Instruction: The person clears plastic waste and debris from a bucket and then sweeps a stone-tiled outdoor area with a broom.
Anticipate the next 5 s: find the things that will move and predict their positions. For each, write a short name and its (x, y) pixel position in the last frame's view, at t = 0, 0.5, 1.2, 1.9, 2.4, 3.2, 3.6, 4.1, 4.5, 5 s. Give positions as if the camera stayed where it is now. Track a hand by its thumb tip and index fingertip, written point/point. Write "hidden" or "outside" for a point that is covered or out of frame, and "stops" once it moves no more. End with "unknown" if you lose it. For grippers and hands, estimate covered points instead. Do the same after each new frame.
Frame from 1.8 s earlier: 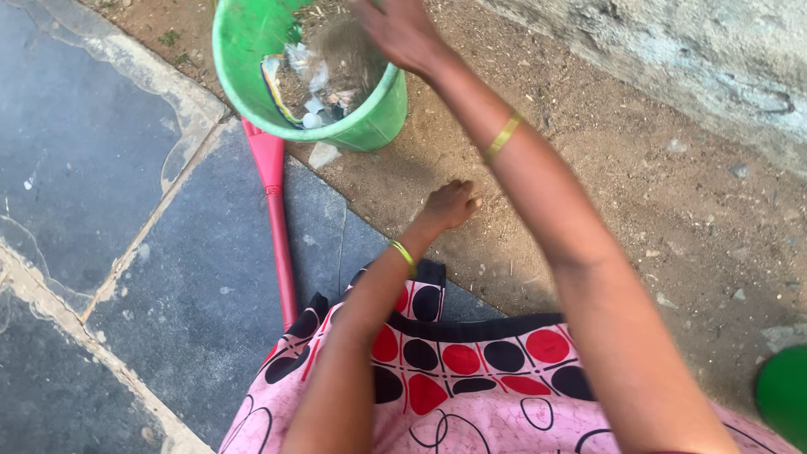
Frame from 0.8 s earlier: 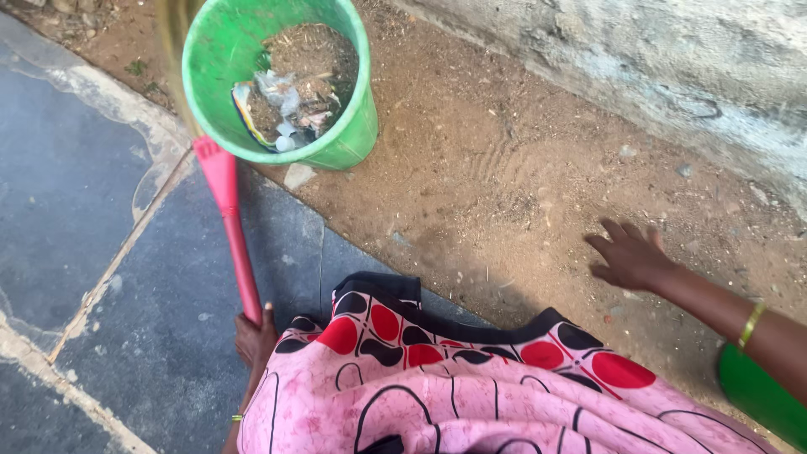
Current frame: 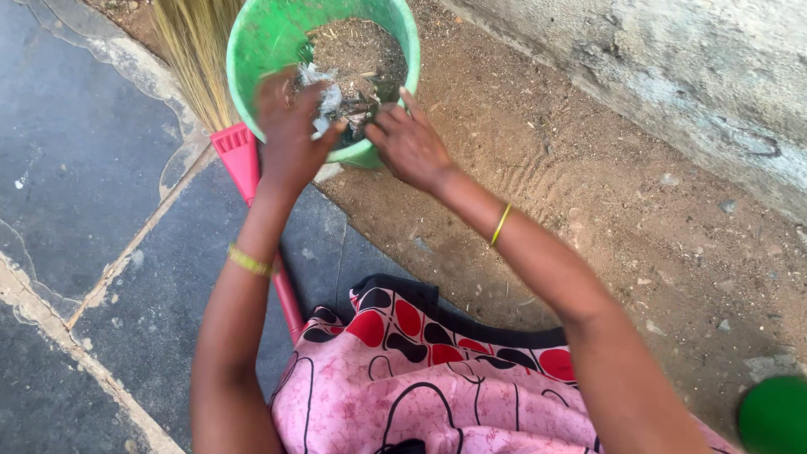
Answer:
light green plastic bucket: (323, 76) (365, 87) (335, 88) (350, 111) (365, 111) (382, 111) (392, 121) (384, 122) (380, 128) (388, 134)
small clear bag of scraps: (338, 101) (387, 126) (379, 68) (438, 147) stops
green plastic bottle: hidden (370, 71) (370, 71) (370, 71) (370, 71) (370, 71) (370, 71) (370, 72) (387, 137) (413, 152)
left hand: (341, 127)/(322, 86) (380, 106)/(399, 95) (361, 59)/(357, 30) (332, 140)/(303, 94) (377, 139)/(371, 130) (374, 152)/(374, 145) (374, 63)/(373, 44) (368, 90)/(375, 71) (379, 170)/(376, 170) (363, 99)/(361, 103)
right hand: (375, 160)/(363, 129) (434, 175)/(428, 172) (400, 167)/(394, 161) (418, 199)/(410, 195) (423, 203)/(414, 194) (435, 208)/(422, 199) (428, 225)/(422, 214) (430, 222)/(420, 216) (423, 229)/(412, 221) (427, 234)/(413, 228)

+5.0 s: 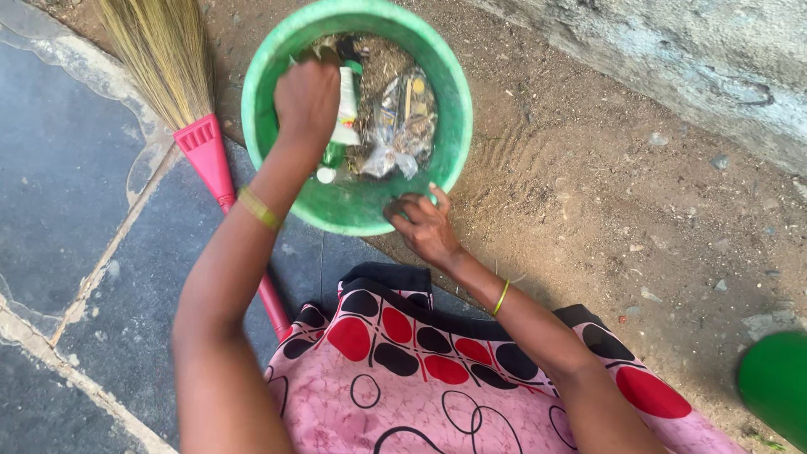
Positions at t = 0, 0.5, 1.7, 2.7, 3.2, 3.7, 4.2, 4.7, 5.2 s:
crumpled white plastic bag: hidden hidden (323, 70) (318, 63) (316, 55) (331, 52) (329, 48) (353, 41) (385, 30)
left hand: (321, 80)/(320, 84) (321, 76)/(322, 82) (308, 71)/(302, 72) (271, 38)/(280, 27) (267, 19)/outside (300, 20)/(292, 2) (268, 40)/(276, 17) unknown
right hand: (403, 219)/(387, 215) (401, 225)/(384, 214) (397, 209)/(392, 204) (367, 232)/(372, 225) (363, 233)/(375, 227) (384, 221)/(372, 217) (381, 224)/(375, 221) (384, 218)/(373, 216) (369, 160)/(432, 78)

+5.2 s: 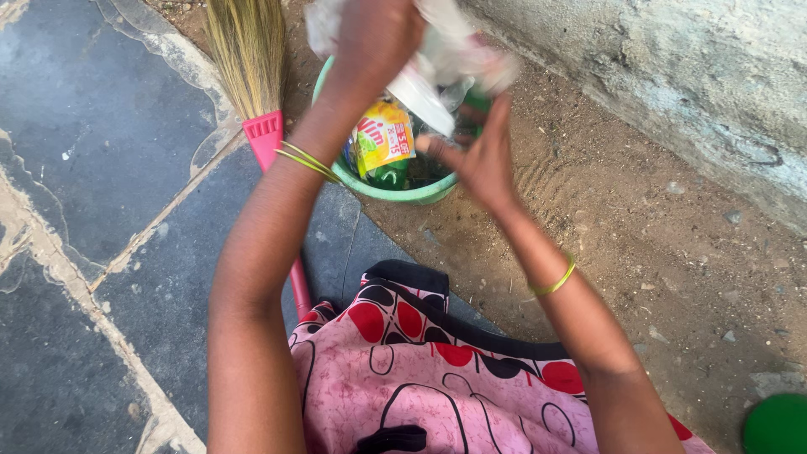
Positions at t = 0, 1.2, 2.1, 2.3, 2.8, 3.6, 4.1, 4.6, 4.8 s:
crumpled white plastic bag: (451, 44) (511, 42) (497, 77) (500, 76) (495, 67) (535, 70) (439, 49) (280, 22) (291, 31)
left hand: (416, 11)/(414, 3) (426, 118)/(406, 69) (429, 25)/(422, 8) (497, 80)/(498, 36) (502, 99)/(506, 27) (499, 88)/(487, 17) (409, 51)/(411, 18) (285, 17)/(264, 6) (298, 22)/(268, 8)
right hand: (421, 142)/(482, 88) (564, 53)/(583, 38) (545, 90)/(561, 63) (531, 87)/(542, 60) (552, 85)/(524, 58) (576, 59)/(530, 42) (468, 42)/(446, 32) (407, 121)/(373, 67) (406, 125)/(384, 93)

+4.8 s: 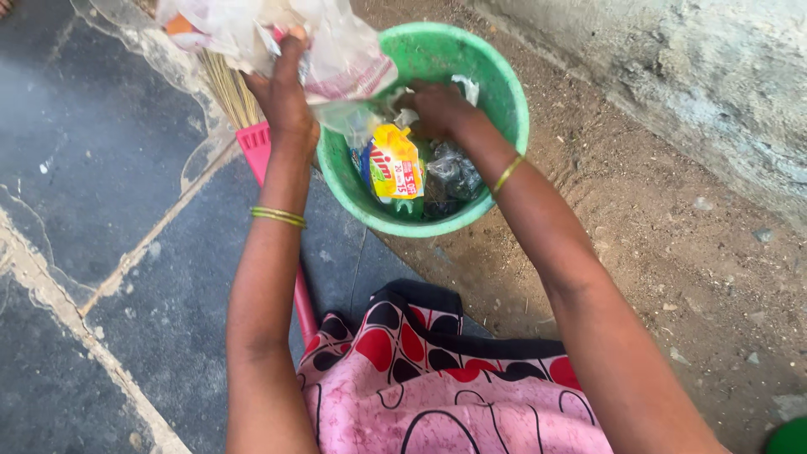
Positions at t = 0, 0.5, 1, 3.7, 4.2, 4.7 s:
grass broom with pink handle: (257, 149) (257, 149) (257, 149) (257, 149) (264, 137) (236, 24)
crumpled white plastic bag: (288, 44) (385, 52) (439, 60) (109, 423) (120, 444) (182, 430)
left hand: (296, 36)/(259, 17) (376, 48)/(351, 23) (451, 80)/(437, 41) (155, 386)/(96, 415) (155, 424)/outside (121, 383)/(43, 405)
right hand: (417, 141)/(392, 105) (474, 38)/(467, 22) (457, 79)/(468, 71) (301, 331)/(290, 310) (308, 291)/(320, 249) (298, 275)/(304, 225)

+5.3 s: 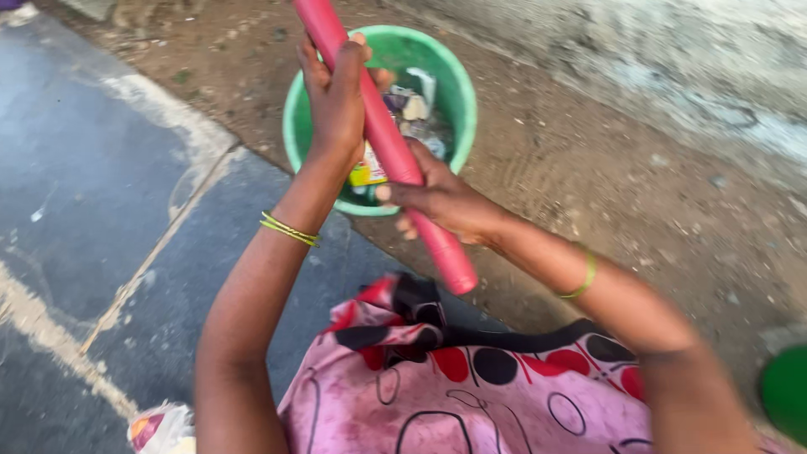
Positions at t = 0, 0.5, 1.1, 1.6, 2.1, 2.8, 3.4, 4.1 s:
light green plastic bucket: (381, 121) (381, 121) (381, 121) (381, 121) (367, 96) (249, 74) stops
grass broom with pink handle: (315, 10) (345, 3) outside outside (437, 7) (434, 1) outside outside
left hand: (356, 37)/(335, 23) (521, 151)/(494, 137) (506, 145)/(488, 131) (450, 211)/(433, 168) (349, 128)/(349, 112) (263, 139)/(253, 127) (470, 115)/(461, 80) outside
right hand: (382, 195)/(383, 141) (546, 250)/(551, 197) (572, 261)/(554, 225) (588, 276)/(590, 241) (598, 278)/(601, 239) (606, 282)/(609, 247) (562, 216)/(556, 180) (597, 114)/(566, 56)

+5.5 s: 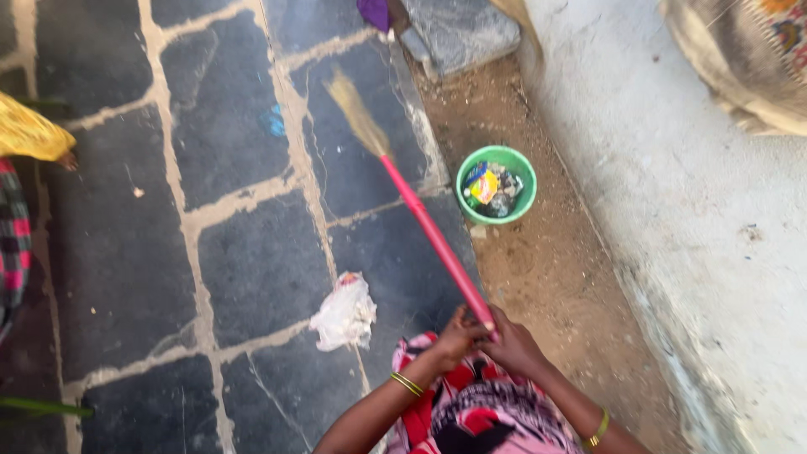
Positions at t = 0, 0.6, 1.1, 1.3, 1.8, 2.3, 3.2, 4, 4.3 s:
grass broom with pink handle: (392, 170) (346, 171) (331, 156) (289, 224) (239, 272) (368, 326) (297, 396) outside outside
crumpled white plastic bag: (344, 313) (344, 313) (344, 313) (344, 313) (344, 313) (344, 313) (344, 313) outside outside
left hand: (488, 327)/(479, 304) (441, 258)/(441, 250) (399, 198)/(407, 203) (361, 243)/(371, 245) (358, 263)/(360, 269) (434, 355)/(423, 337) (408, 419)/(386, 405) outside (395, 446)/(373, 446)
right hand: (481, 344)/(488, 300) (444, 276)/(438, 250) (391, 225)/(392, 211) (370, 271)/(370, 254) (373, 289)/(359, 273) (432, 375)/(430, 372) (417, 444)/(406, 431) outside outside/(385, 447)

